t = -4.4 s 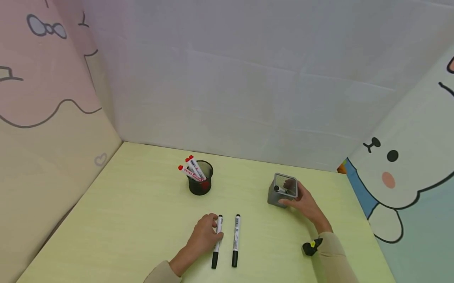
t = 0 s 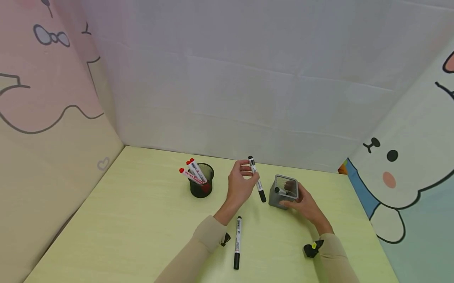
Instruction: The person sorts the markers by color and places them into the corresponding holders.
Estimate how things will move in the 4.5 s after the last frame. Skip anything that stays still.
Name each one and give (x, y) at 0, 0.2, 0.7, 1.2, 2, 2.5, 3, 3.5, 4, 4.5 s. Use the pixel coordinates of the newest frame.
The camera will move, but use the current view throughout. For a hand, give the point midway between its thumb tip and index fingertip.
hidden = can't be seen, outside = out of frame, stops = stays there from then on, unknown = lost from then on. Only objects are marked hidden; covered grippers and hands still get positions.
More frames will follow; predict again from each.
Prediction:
white marker with black cap: (257, 179) (259, 176) (264, 171) (269, 165) (276, 172) (278, 178) (280, 183) stops
left hand: (253, 167) (255, 165) (259, 161) (263, 156) (273, 164) (276, 170) (276, 175) (275, 174) (272, 172) (268, 174)

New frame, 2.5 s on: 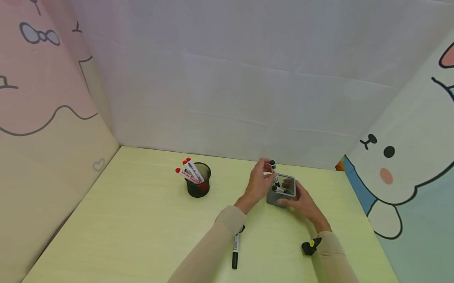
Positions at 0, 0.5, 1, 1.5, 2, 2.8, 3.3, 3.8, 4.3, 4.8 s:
left hand: (273, 169) (274, 173) (273, 172) (269, 171) (265, 173) (253, 189) (245, 201) (239, 217) (236, 231) (237, 231)

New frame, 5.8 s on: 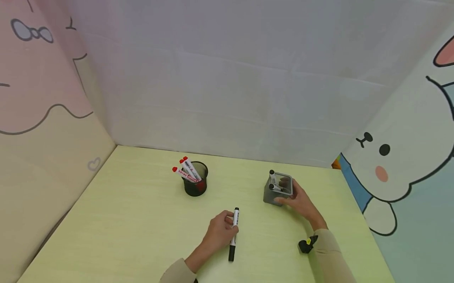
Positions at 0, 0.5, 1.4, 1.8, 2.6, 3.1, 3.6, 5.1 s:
white marker with black cap: (234, 234) (237, 222) (248, 198) (254, 187) (262, 169) (267, 165) (270, 171) (275, 182)
left hand: (236, 222) (237, 211) (246, 186) (251, 176) (258, 161) (263, 158) (267, 165) (271, 173)

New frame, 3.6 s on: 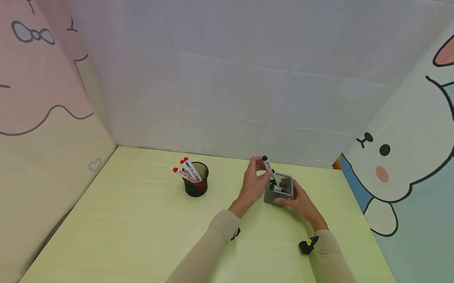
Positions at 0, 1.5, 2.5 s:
white marker with black cap: (270, 171) (275, 182) (275, 182)
left hand: (267, 165) (271, 173) (273, 174)

